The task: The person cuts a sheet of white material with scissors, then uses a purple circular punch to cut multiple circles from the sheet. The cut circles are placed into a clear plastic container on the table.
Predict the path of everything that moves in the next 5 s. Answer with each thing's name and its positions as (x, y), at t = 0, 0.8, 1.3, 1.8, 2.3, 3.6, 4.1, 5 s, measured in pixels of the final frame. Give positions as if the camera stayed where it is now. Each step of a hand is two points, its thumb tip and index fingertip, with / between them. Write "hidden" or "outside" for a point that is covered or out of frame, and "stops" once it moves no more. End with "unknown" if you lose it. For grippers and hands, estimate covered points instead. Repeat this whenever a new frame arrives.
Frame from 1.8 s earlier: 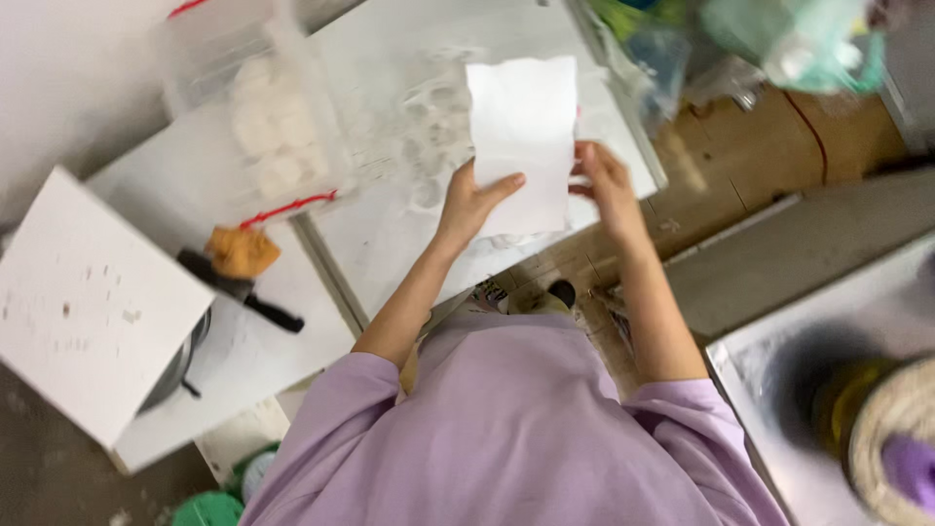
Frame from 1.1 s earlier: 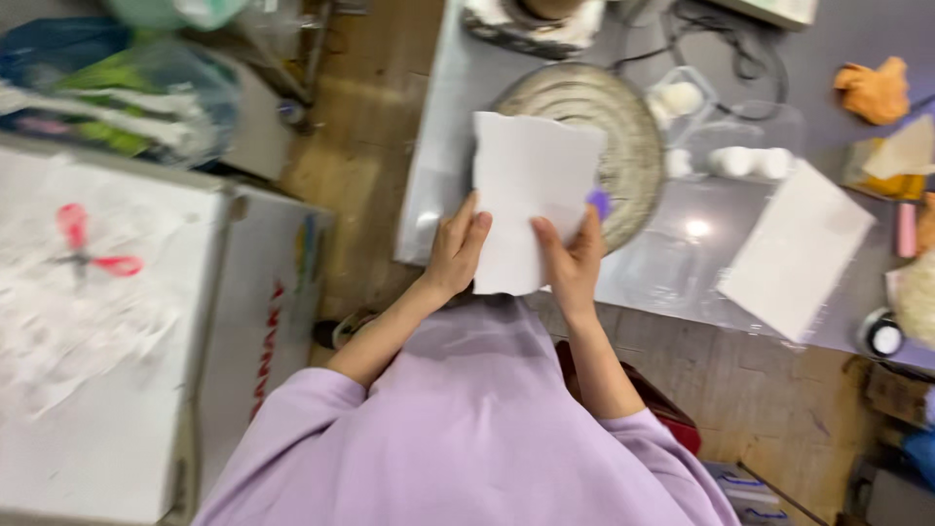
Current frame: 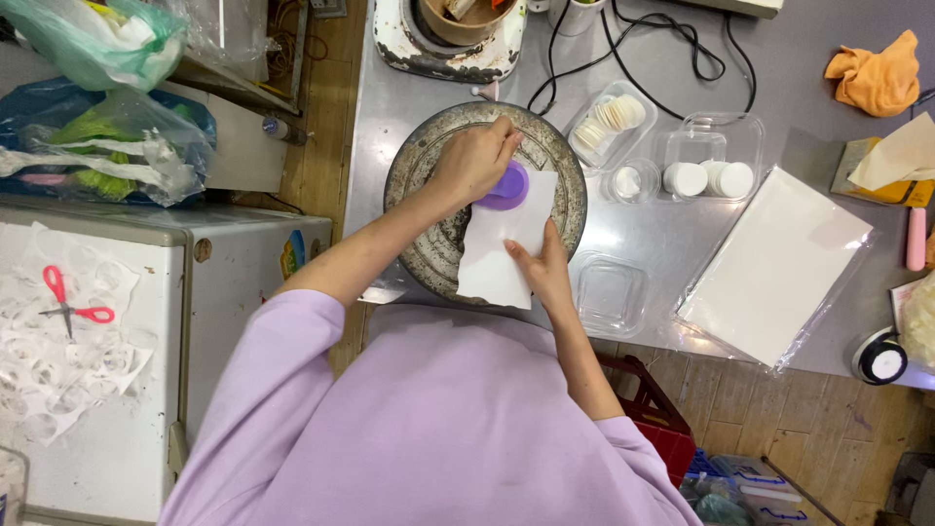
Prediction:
white paper sheet: (507, 238) (498, 244) (525, 193) (511, 195) (513, 194) (576, 107) (634, 154) (559, 161)
purple circle punch: (504, 186) (487, 191) (497, 192) (495, 191) (494, 189) (511, 184) (507, 177) (500, 164)
left hand: (521, 134)/(509, 137) (479, 141)/(473, 157) (511, 130)/(504, 87) (494, 130)/(485, 86) (479, 138)/(483, 91) (533, 114)/(510, 41) (589, 145)/(600, 96) (517, 105)/(497, 81)
right hand: (507, 240)/(523, 218) (504, 252)/(521, 223) (539, 227)/(551, 215) (523, 231)/(534, 213) (527, 251)/(536, 230) (598, 168)/(603, 152) (715, 180)/(804, 120) (554, 184)/(559, 187)

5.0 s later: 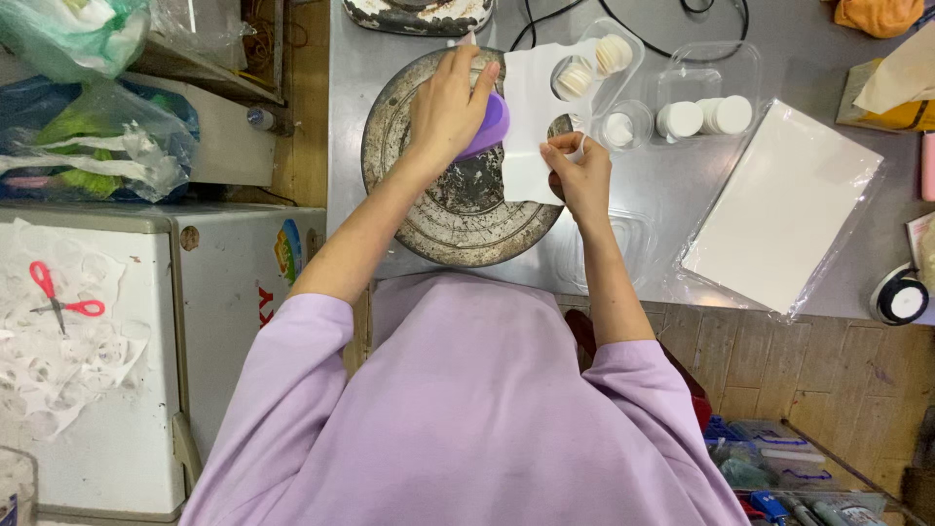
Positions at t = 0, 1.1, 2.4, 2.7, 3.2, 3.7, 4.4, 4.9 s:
white paper sheet: (546, 120) (504, 170) (539, 162) (507, 135) (501, 140) (501, 144) (499, 97) (496, 103)
purple circle punch: (484, 124) (485, 132) (482, 143) stops
left hand: (497, 60)/(475, 38) (481, 72)/(469, 66) (502, 105)/(489, 65) (485, 77)/(479, 68) (482, 89)/(466, 94) (456, 86)/(456, 96) (472, 69)/(464, 61) (474, 87)/(456, 86)
right hand: (543, 144)/(549, 148) (506, 173)/(507, 175) (543, 211)/(547, 209) (503, 181)/(515, 154) (496, 193)/(508, 166) (511, 203)/(520, 182) (503, 156)/(506, 153) (490, 173)/(496, 170)

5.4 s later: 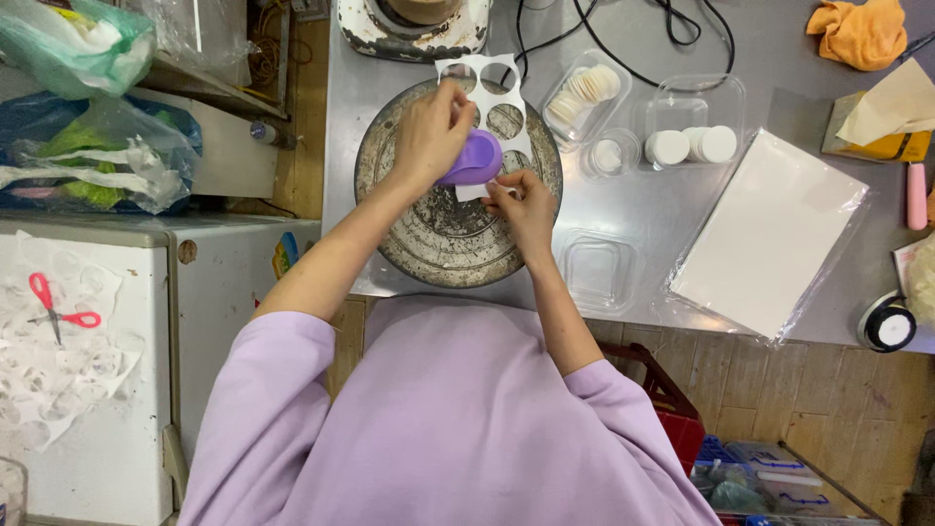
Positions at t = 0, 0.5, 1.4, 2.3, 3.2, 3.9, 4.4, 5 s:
white paper sheet: (489, 123) (521, 182) (161, 294) (81, 287) stops
purple circle punch: (473, 158) (460, 153) (460, 153) (491, 146) (507, 116) (497, 114) (498, 103) (537, 99)
small stack of white paper circles: hidden hidden hidden hidden (494, 160) (521, 177) (494, 188) (494, 187)
left hand: (469, 102)/(463, 103) (444, 146)/(521, 164) (169, 292)/(139, 262) (208, 227)/(165, 200) (495, 203)/(489, 153) (526, 242)/(534, 194) (511, 198)/(496, 169) (444, 77)/(396, 34)
right hand: (493, 180)/(498, 181) (539, 212)/(548, 208) (255, 295)/(253, 285) (526, 152)/(521, 99) (525, 89)/(539, 76) (511, 87)/(526, 87) (516, 80)/(522, 85) (564, 64)/(552, 93)

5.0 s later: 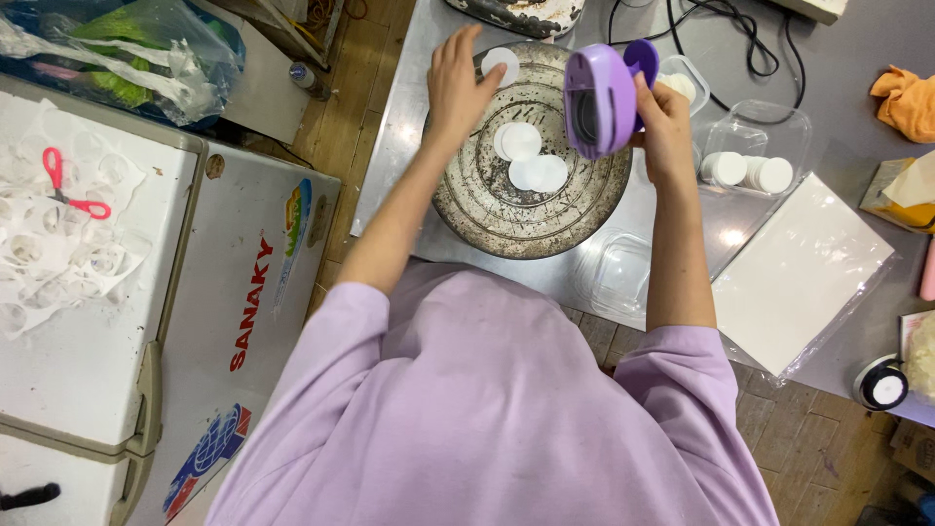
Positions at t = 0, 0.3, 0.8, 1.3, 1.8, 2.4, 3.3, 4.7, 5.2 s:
purple circle punch: (603, 99) (655, 116) (573, 92) (564, 87) stops
small stack of white paper circles: (545, 172) (545, 172) (545, 172) (545, 168) (544, 166) (540, 166) (571, 185) (583, 225) (581, 230)
white paper circle: (500, 66) (491, 49) (517, 134) (619, 180) (590, 190) (570, 177) (575, 190) hidden hidden
white paper circle: (517, 142) (517, 142) (517, 142) (517, 142) hidden hidden (537, 152) (508, 147) (508, 147)
left hand: (520, 54)/outside (498, 40)/(492, 32) (503, 137)/(503, 137) (521, 181)/(542, 153) (519, 168)/(533, 150) (531, 186)/(524, 152) (531, 155)/(536, 136) (573, 266)/(579, 225) (573, 271)/(577, 236)
right hand: (642, 69)/(618, 97) (687, 84)/(656, 96) (557, 108)/(592, 73) (625, 183)/(632, 177) (593, 194)/(611, 176) (583, 163)/(584, 163) (577, 178)/(583, 177) (620, 233)/(579, 190) (619, 243)/(564, 200)

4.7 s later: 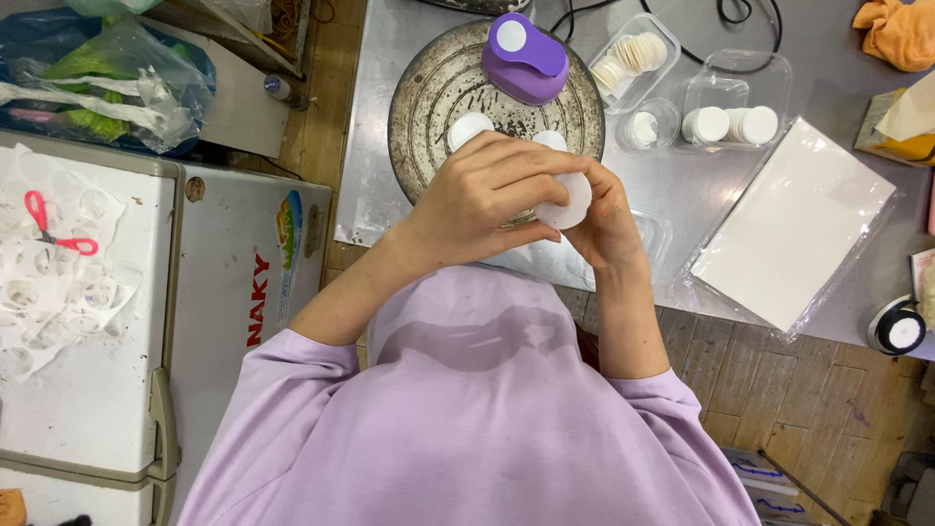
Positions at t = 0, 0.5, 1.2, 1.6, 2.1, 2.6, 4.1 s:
small stack of white paper circles: (564, 200) (563, 205) (563, 206) (561, 206) (553, 170) (543, 186) (462, 144)
left hand: (557, 242)/(556, 200) (557, 248)/(556, 212) (560, 239)/(553, 214) (556, 237)/(554, 213) (546, 181)/(538, 158) (541, 183)/(532, 147) (424, 138)/(429, 136)
right hand: (603, 204)/(559, 165) (603, 213)/(544, 177) (598, 219)/(551, 173) (597, 212)/(548, 171) (555, 189)/(561, 172) (543, 190)/(547, 189) (601, 96)/(608, 93)

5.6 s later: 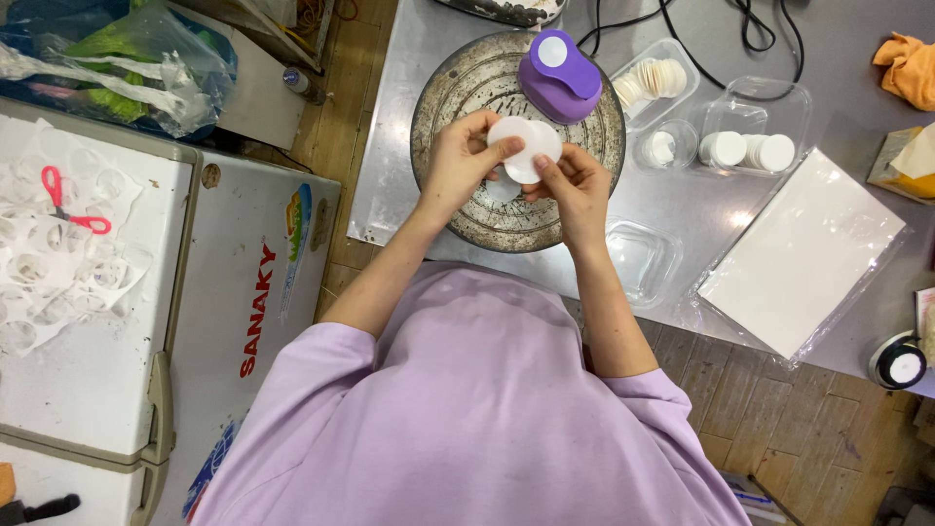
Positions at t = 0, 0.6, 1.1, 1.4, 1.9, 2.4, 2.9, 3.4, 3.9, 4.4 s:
small stack of white paper circles: (519, 145) (522, 127) (502, 115) (523, 133) (517, 128) (512, 137) (524, 134) (610, 143) (557, 182) (572, 161)
white paper circle: (503, 187) (503, 187) (503, 187) (503, 187) (503, 187) (503, 187) (503, 187) (499, 182) (496, 179) (531, 158)
white paper circle: (563, 166) (563, 166) (563, 166) (563, 166) (563, 166) (563, 166) (563, 166) (563, 166) (555, 189) hidden
left hand: (518, 141)/(512, 137) (522, 134)/(522, 129) (503, 117)/(487, 102) (524, 130)/(516, 131) (512, 118)/(506, 123) (513, 130)/(499, 115) (515, 128)/(531, 102) (558, 169)/(557, 112) (505, 193)/(492, 157) (531, 164)/(518, 126)
right hand: (541, 157)/(536, 150) (549, 167)/(555, 173) (557, 171)/(561, 177) (550, 172)/(561, 185) (557, 174)/(556, 170) (589, 157)/(569, 156) (610, 156)/(599, 151) (613, 145)/(610, 137) (552, 197)/(572, 166) (560, 168)/(576, 148)

